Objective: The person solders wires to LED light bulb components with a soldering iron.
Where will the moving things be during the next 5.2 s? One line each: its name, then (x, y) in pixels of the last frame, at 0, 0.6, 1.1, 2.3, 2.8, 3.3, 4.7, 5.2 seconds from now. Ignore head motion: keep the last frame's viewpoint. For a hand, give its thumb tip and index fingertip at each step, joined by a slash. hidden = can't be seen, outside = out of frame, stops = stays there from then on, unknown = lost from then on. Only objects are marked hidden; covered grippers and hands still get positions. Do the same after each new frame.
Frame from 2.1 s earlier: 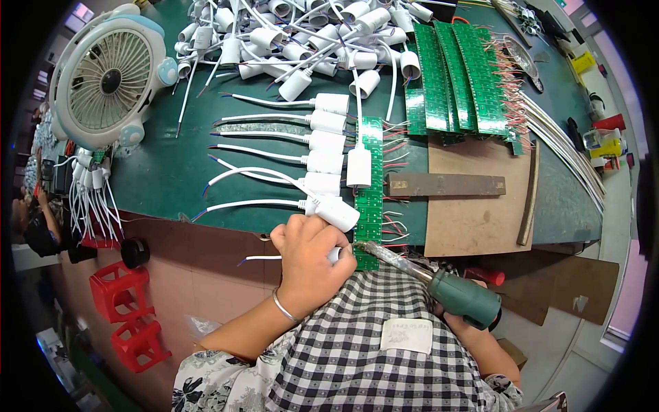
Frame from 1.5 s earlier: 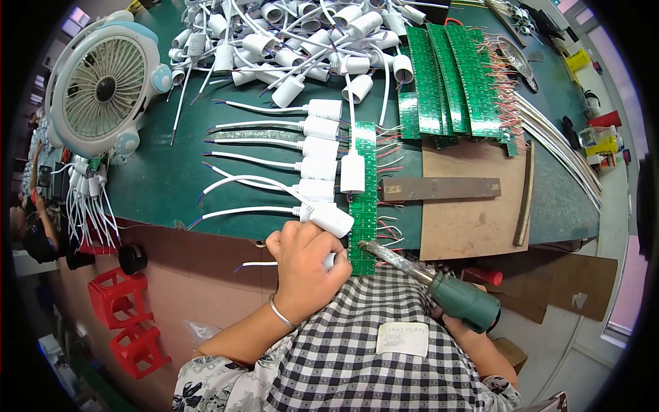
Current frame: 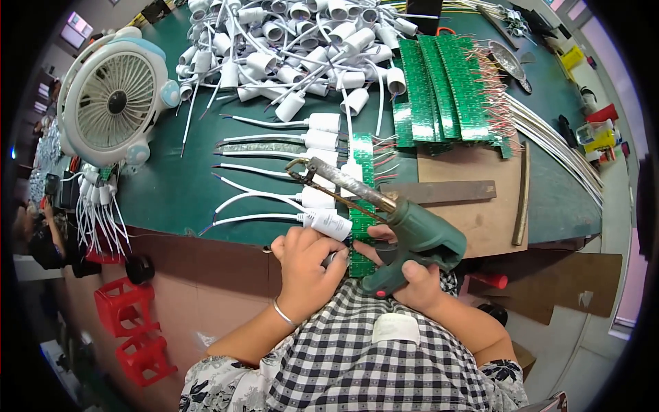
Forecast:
green soldering gun: (417, 235) (477, 275) (453, 298) (456, 302) (460, 299) (461, 298) (483, 279) (511, 282)
white lamp socket with cable: (327, 260) (330, 263) (331, 261) (333, 261) (333, 261) hidden (324, 269) (361, 247)
right hand: (403, 264)/(387, 212) (458, 302)/(433, 272) (429, 314)/(430, 301) (430, 318)/(431, 302) (434, 313)/(432, 298) (435, 312)/(433, 291) (464, 298)/(457, 269) (497, 296)/(494, 267)

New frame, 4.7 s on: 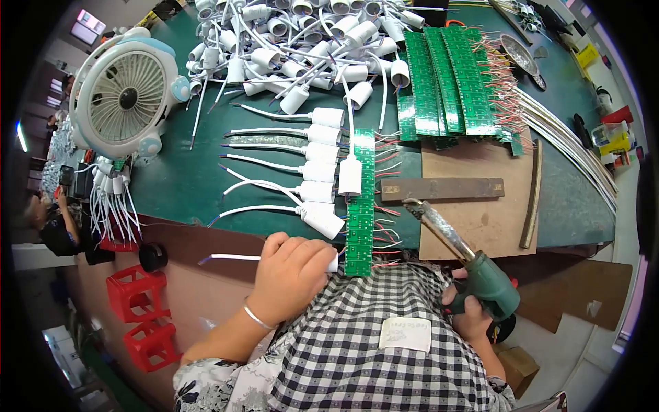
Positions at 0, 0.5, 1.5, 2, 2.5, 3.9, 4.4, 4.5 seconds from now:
green soldering gun: (487, 282) (516, 288) (498, 293) (463, 319) (430, 260) (511, 324) (455, 323) (452, 322)
white lamp socket with cable: (325, 261) (360, 239) stops
white lamp socket with cable: hidden hidden (238, 179) (315, 263) (329, 277) (311, 265) (326, 266) (327, 264)
left hand: (322, 270)/(329, 255) (306, 127)/(320, 113) (263, 162)/(257, 129) (332, 260)/(331, 249) (348, 281)/(349, 266) (330, 268)/(329, 260) (340, 267)/(337, 262) (341, 267)/(338, 261)
right hand: (466, 300)/(461, 270) (500, 302)/(500, 271) (479, 308)/(474, 276) (439, 326)/(444, 305) (401, 295)/(397, 247) (501, 338)/(510, 309) (431, 334)/(441, 314) (427, 333)/(437, 311)

